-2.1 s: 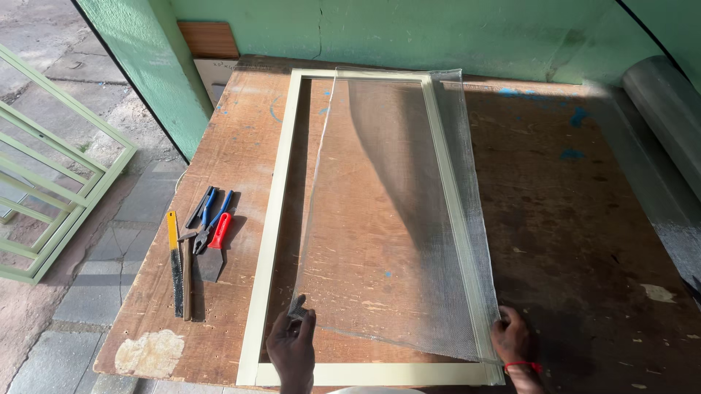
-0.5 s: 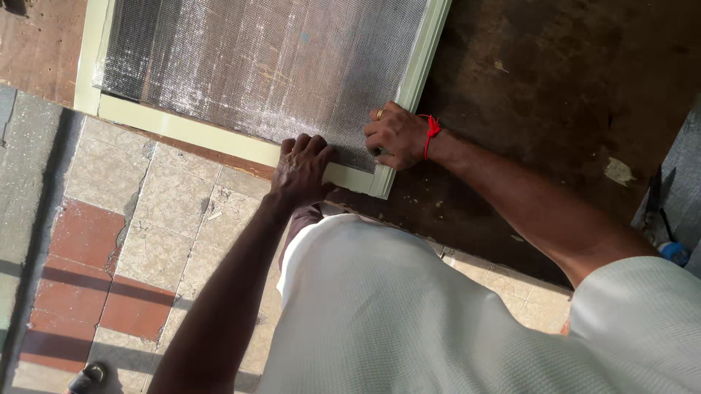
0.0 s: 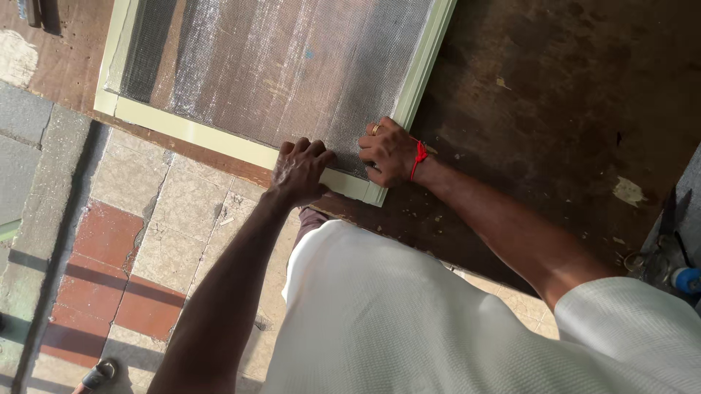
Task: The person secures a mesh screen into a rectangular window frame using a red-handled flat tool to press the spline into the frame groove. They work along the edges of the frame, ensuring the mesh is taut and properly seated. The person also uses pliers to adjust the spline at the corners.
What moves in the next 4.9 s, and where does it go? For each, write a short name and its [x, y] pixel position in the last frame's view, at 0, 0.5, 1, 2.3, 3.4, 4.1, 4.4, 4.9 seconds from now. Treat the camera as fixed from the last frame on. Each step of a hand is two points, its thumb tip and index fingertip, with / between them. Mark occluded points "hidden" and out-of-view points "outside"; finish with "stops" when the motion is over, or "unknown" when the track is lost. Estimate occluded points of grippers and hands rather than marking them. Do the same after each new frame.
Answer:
wire mesh screen sheet: [274, 71] [330, 90] [284, 100] [327, 7] [218, 94] stops
pale green rectangular window frame: [274, 74] [330, 88] [281, 109] [320, 11] [217, 99] stops
red-handled flat scraper: outside outside outside outside hidden [322, 156] [321, 157] [312, 157]
left hand: [328, 196]/[330, 159] [305, 299]/[313, 271] [341, 233]/[345, 204] [356, 263]/[343, 215] [282, 191]/[282, 163] [276, 215]/[263, 174] stops
right hand: [371, 169]/[376, 161] [340, 275]/[349, 271] [368, 204]/[371, 197] [355, 228]/[359, 220] unknown

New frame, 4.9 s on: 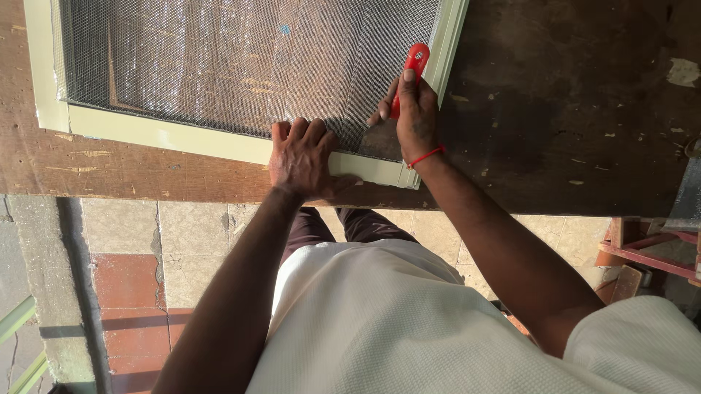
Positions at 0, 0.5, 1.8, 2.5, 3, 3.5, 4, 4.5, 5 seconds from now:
red-handled flat scraper: [399, 107] [400, 116] [377, 152] [419, 57] [418, 50] outside [351, 89] [359, 84] [367, 92]
left hand: [357, 185]/[331, 142] [356, 181]/[330, 138] [357, 192]/[325, 152] [360, 193]/[327, 154] [359, 193]/[327, 156] stops
right hand: [411, 81]/[393, 102] [406, 81]/[391, 97] [351, 129]/[369, 145] [438, 56]/[431, 53] [440, 47]/[425, 47] [388, 32]/[388, 17] [322, 70]/[355, 90] [351, 59]/[378, 86] [350, 70]/[371, 94]

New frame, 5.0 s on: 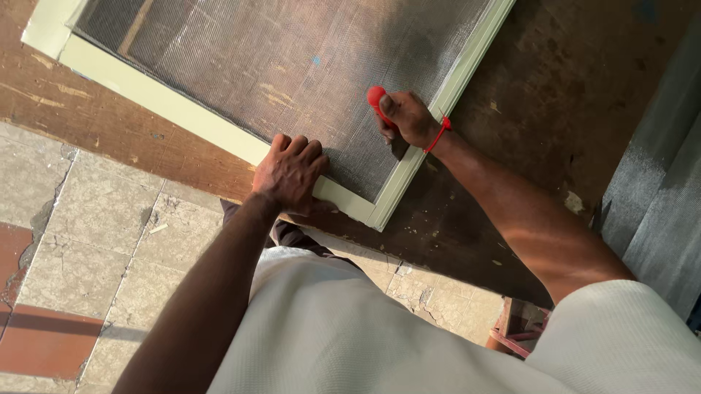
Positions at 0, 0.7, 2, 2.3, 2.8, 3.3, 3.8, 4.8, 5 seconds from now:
red-handled flat scraper: [388, 120] [423, 128] [402, 148] [389, 125] [418, 135] [399, 129] [406, 146] [358, 117] [361, 118]
left hand: [336, 210]/[316, 166] [337, 188]/[319, 141] [327, 182]/[309, 136] [331, 184]/[313, 137] [380, 198]/[361, 157] [360, 197]/[339, 152] [354, 196]/[335, 149] [320, 187]/[299, 142] [318, 187]/[299, 139]
right hand: [379, 97]/[382, 125] [465, 96]/[429, 107] [421, 134]/[400, 140] [421, 92]/[394, 113] [444, 101]/[417, 118] [425, 95]/[399, 118] [428, 123]/[403, 136] [378, 80]/[358, 104] [368, 101]/[349, 120]

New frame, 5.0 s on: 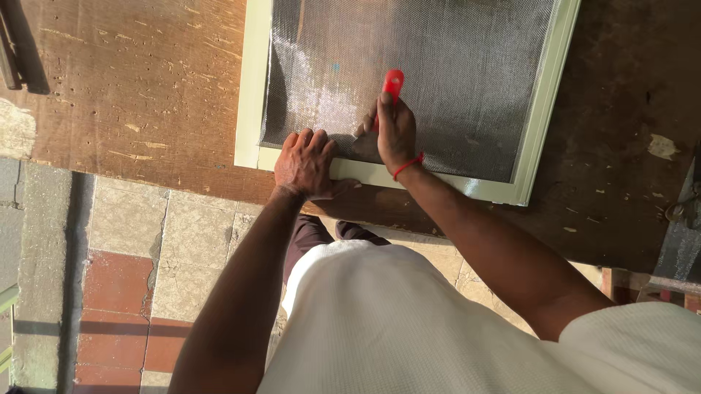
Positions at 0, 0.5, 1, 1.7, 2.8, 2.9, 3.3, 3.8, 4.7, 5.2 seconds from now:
red-handled flat scraper: [382, 115] [404, 127] [340, 130] [156, 89] [156, 89] [156, 89] [155, 108] [121, 46] [280, 120] [282, 155]
left hand: [356, 190]/[329, 149] [355, 191]/[327, 150] [310, 165]/[307, 160] [259, 101]/[245, 106] [253, 87]/[241, 46] [252, 90]/[242, 46] [256, 105]/[244, 63] [278, 129]/[272, 85] [246, 91]/[241, 49] [247, 90]/[242, 48]
right hand: [382, 98]/[370, 120] [419, 102]/[404, 118] [351, 107]/[330, 116] [260, 170]/[265, 171] [248, 172]/[259, 175] [245, 163]/[253, 166] [157, 99]/[152, 54] [131, 30]/[131, 19] [276, 120]/[276, 131] [269, 152]/[276, 158]

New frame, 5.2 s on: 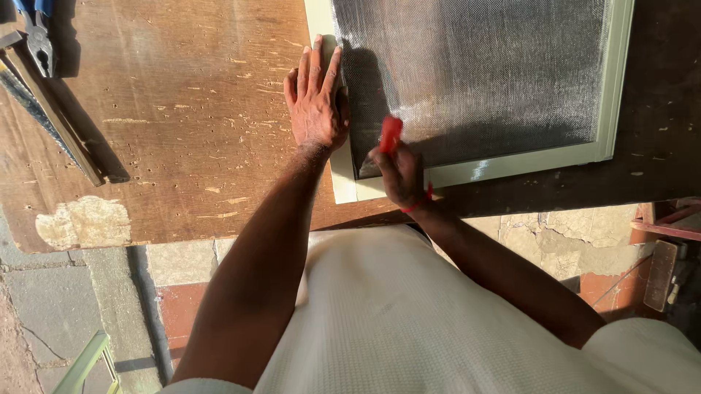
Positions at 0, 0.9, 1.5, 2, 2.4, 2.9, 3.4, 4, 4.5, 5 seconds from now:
wire mesh screen sheet: [473, 77] [473, 77] [473, 77] outside outside outside outside outside outside outside
pale green rectangular window frame: [473, 84] [473, 84] [473, 84] outside outside outside outside outside outside outside
red-handled flat scraper: [386, 148] [450, 131] [514, 98] [597, 100] [607, 116] [537, 138] [468, 124] [465, 37] [480, 84] [470, 123]
left hand: [339, 91]/[334, 49] [334, 83]/[329, 43] [331, 78]/[322, 36] [348, 49]/[333, 2] [338, 72]/[320, 23] outside [331, 43]/outside [322, 149]/[318, 120] [263, 156]/[240, 121] [355, 136]/[332, 83]
right hand: [375, 148]/[373, 152] [441, 127]/[434, 132] [492, 99]/[490, 107] [569, 111]/[577, 114] [597, 115]/[608, 118] [515, 138]/[542, 114] [462, 132]/[475, 115] [464, 52]/[465, 25] [478, 93]/[480, 68] [463, 128]/[470, 120]

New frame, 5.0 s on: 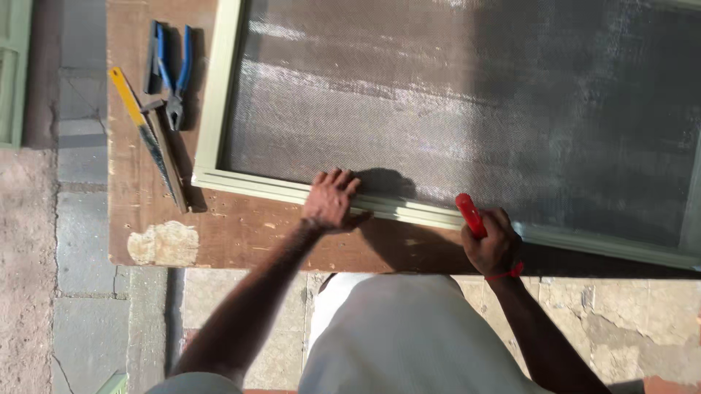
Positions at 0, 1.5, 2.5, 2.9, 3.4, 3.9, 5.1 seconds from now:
wire mesh screen sheet: [466, 104] [453, 138] stops
pale green rectangular window frame: [466, 109] [451, 144] stops
red-handled flat scraper: [473, 219] [353, 157] [389, 163] [408, 160] [419, 162] [432, 174] [506, 186]
left hand: [368, 219]/[354, 172] [411, 229]/[410, 212] [448, 229]/[448, 221] [462, 244]/[459, 230] [478, 235]/[472, 226] [482, 244]/[476, 230] [556, 265]/[545, 252]
right hand: [467, 223]/[474, 217] [340, 150]/[339, 153] [376, 160]/[376, 164] [396, 156]/[395, 158] [404, 162]/[403, 164] [419, 166]/[419, 166] [489, 188]/[488, 189]

